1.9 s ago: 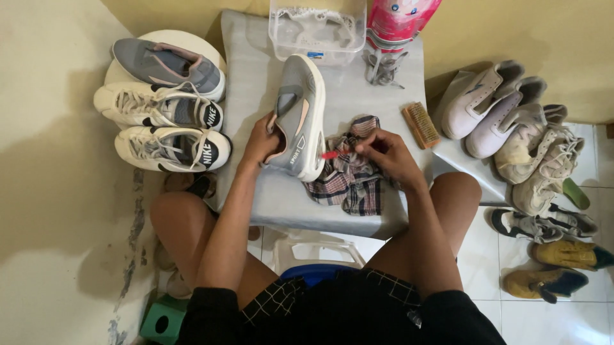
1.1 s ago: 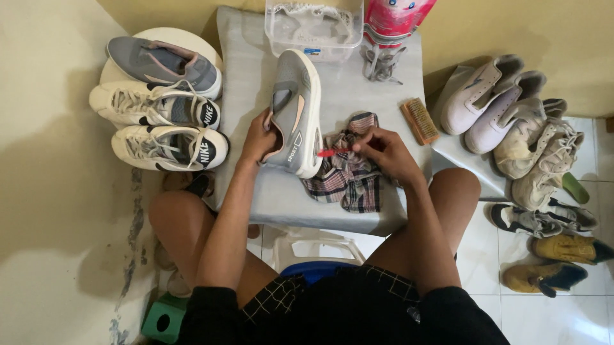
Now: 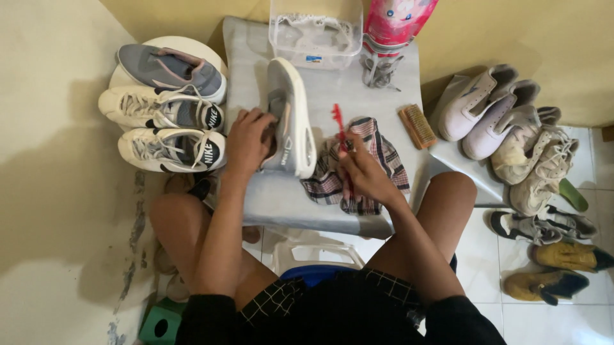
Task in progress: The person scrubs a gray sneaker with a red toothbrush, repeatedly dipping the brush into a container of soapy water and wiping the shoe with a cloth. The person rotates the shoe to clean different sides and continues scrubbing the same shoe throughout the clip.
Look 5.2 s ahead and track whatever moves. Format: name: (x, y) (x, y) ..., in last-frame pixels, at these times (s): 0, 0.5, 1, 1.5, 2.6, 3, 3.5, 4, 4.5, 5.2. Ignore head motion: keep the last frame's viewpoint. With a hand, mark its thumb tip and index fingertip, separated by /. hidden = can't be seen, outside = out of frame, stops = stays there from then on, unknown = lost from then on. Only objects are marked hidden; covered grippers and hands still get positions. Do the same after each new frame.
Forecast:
red toothbrush: (342, 131) (339, 127) (334, 132) (327, 141) (327, 156) (329, 146) (329, 158) (326, 145) (327, 132) (318, 151)
white Nike sneaker with black heel: (173, 149) (208, 174) stops
left hand: (268, 136)/(274, 122) (294, 118)/(278, 111) (303, 127)/(277, 113) (297, 124)/(278, 113) (297, 124)/(278, 113) (298, 125)/(279, 113) (298, 125)/(279, 115) (300, 127)/(278, 114) (300, 123)/(275, 114) (279, 108)/(268, 121)
right hand: (344, 153)/(337, 142) (355, 141)/(345, 136) (348, 131)/(345, 136) (334, 138)/(342, 136) (335, 150)/(341, 146) (337, 144)/(345, 141) (336, 153)/(344, 152) (335, 142)/(346, 140) (345, 154)/(343, 145) (331, 174)/(329, 171)

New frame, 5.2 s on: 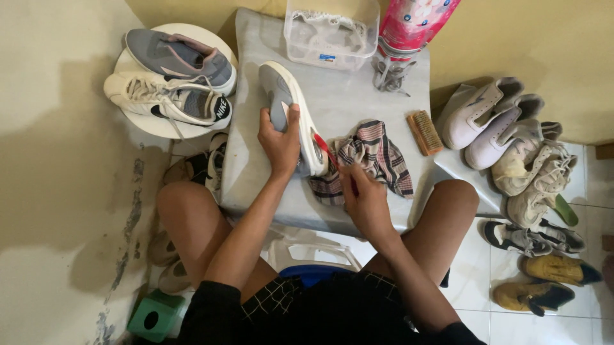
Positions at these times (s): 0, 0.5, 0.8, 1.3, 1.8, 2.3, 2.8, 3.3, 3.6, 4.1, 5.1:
red toothbrush: (330, 153) (331, 152) (321, 139) (335, 162) (335, 164) (330, 151) (327, 141) (326, 139) (342, 159) (347, 164) (335, 151)
right hand: (342, 176)/(340, 174) (335, 173)/(336, 172) (326, 157)/(329, 159) (343, 184)/(343, 184) (343, 186)/(345, 188) (343, 169)/(341, 171) (336, 160)/(336, 158) (336, 160)/(336, 157) (355, 182)/(353, 179) (362, 184)/(359, 184) (346, 174)/(345, 172)

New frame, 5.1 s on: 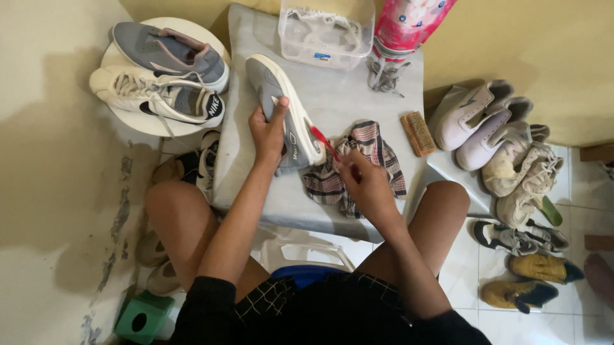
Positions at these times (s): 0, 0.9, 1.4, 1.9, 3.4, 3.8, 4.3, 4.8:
red toothbrush: (329, 146) (338, 99) (323, 39) (328, 32) (350, 78) (325, 118) (325, 122) (339, 152)
left hand: (288, 94)/(281, 109) (290, 97)/(283, 102) (283, 101)/(283, 98) (293, 106)/(269, 99) (308, 116)/(275, 89) stops
right hand: (340, 168)/(339, 167) (348, 120)/(352, 110) (329, 38)/(331, 41) (338, 32)/(337, 34) (363, 97)/(357, 83) (336, 137)/(331, 130) (334, 142)/(329, 135) (346, 169)/(343, 165)

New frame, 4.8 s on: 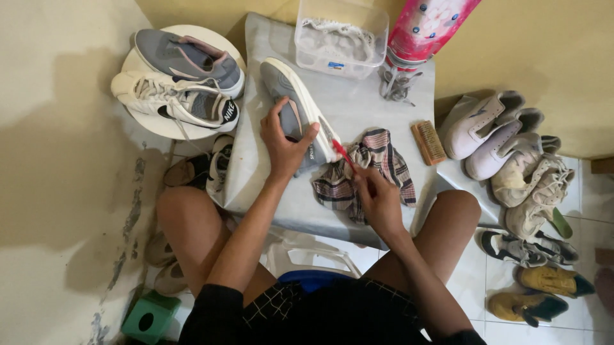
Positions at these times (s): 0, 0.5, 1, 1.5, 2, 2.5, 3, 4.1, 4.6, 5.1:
red toothbrush: (348, 160) (350, 153) (335, 134) (329, 121) (328, 123) (347, 145) (352, 140) (359, 42) (331, 131) (337, 133)
right hand: (355, 177)/(352, 173) (360, 172)/(355, 168) (345, 154)/(343, 150) (338, 139)/(335, 133) (334, 139)/(336, 136) (354, 161)/(353, 160) (359, 158)/(362, 161) (371, 47)/(371, 50) (344, 147)/(345, 146) (344, 148)/(349, 151)

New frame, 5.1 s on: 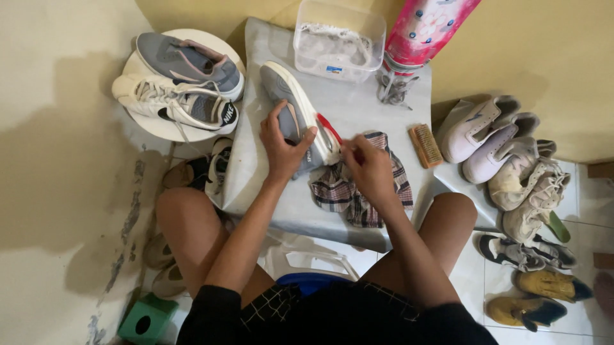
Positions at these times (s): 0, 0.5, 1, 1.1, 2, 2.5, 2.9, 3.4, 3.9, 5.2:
red toothbrush: (335, 133) (345, 155) (351, 155) (350, 154) (326, 125) (329, 126) (348, 158) (327, 110) (347, 163) (341, 151)
right hand: (341, 149)/(346, 151) (351, 171)/(353, 169) (358, 173)/(360, 171) (357, 173)/(359, 173) (336, 141)/(339, 140) (336, 144)/(339, 140) (357, 178)/(358, 177) (333, 126)/(337, 122) (357, 177)/(355, 178) (348, 168)/(350, 168)

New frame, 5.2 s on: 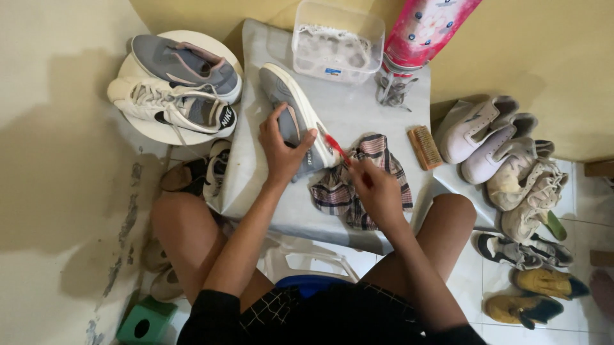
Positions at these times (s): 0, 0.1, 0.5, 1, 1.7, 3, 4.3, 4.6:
red toothbrush: (342, 154) (350, 170) (328, 126) (340, 139) (336, 141) (346, 153) (321, 49) (327, 52)
right hand: (350, 172)/(351, 171) (357, 188)/(359, 186) (336, 143)/(337, 138) (344, 155)/(347, 154) (344, 158)/(343, 152) (355, 163)/(353, 162) (333, 49)/(330, 50) (335, 52)/(333, 54)

